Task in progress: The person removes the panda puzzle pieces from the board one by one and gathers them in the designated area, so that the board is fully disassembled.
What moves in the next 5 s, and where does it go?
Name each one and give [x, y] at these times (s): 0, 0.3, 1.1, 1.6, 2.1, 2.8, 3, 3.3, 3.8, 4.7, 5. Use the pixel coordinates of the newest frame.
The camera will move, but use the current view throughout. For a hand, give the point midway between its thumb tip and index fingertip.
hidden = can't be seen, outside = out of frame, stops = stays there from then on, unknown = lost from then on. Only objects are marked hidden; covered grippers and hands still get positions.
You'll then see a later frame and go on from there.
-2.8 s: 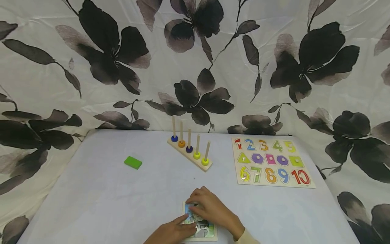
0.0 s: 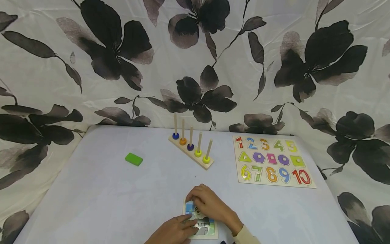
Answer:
wooden panda puzzle board: [201, 220] [201, 220] [201, 220] [201, 220] [200, 217] [198, 211] stops
blue sky corner puzzle piece: [190, 207] [190, 206] [190, 205] [214, 196] [229, 201] stops
left hand: [191, 233] [198, 233] [199, 237] [198, 234] [193, 227] [189, 220] [189, 220] [189, 220] [189, 221] stops
right hand: [185, 198] [184, 197] [182, 199] [207, 188] [220, 193] [219, 194] [218, 193] [218, 192] [212, 189] [187, 197] [188, 196]

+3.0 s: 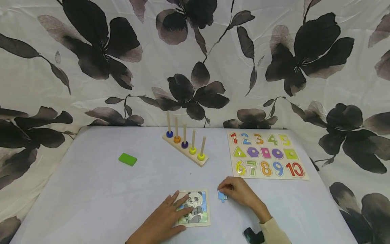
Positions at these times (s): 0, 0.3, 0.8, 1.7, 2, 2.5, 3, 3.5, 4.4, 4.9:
panda face puzzle piece: [193, 197] [193, 197] [193, 197] [193, 197] [193, 197] [188, 199] [189, 198] [190, 197] [224, 185] [237, 191]
right hand: [213, 189] [213, 188] [207, 185] [182, 195] [183, 194] [184, 193] [184, 193] [186, 191] [220, 180] [232, 186]

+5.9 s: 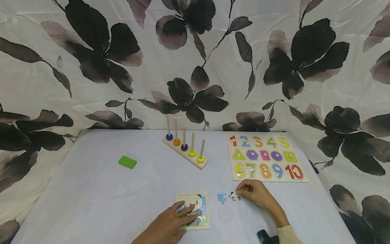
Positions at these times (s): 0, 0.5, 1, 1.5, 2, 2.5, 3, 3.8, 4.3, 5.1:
panda ear corner puzzle piece: [201, 199] [201, 199] [201, 199] [201, 199] [201, 199] [201, 199] [201, 200] [217, 191] [244, 187] [250, 196]
right hand: [230, 191] [217, 184] [192, 194] [192, 200] [195, 198] [194, 194] [194, 196] [212, 186] [237, 183] [243, 191]

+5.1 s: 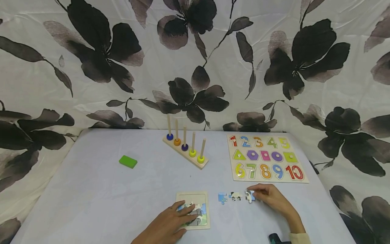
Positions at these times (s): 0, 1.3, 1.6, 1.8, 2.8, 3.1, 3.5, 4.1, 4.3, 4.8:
right hand: [243, 191] [234, 182] [212, 184] [198, 188] [183, 201] stops

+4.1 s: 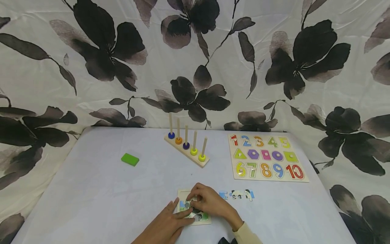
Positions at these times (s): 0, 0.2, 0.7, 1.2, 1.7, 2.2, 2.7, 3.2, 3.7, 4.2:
blue-green edge puzzle piece: [185, 205] [185, 205] [184, 205] [185, 206] [185, 205] [185, 205] [188, 201] [211, 195] [225, 202] [225, 209]
right hand: [183, 201] [183, 201] [183, 201] [182, 201] [182, 201] [183, 200] [186, 195] [209, 190] [222, 198] [222, 204]

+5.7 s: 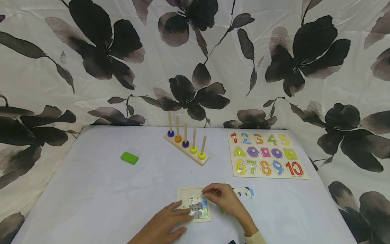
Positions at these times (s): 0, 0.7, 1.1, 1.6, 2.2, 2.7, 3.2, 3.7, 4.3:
left hand: [185, 222] [185, 222] [185, 222] [185, 223] [191, 222] stops
right hand: [198, 193] [189, 195] [190, 194] [191, 194] [191, 194] [191, 194] [189, 196] stops

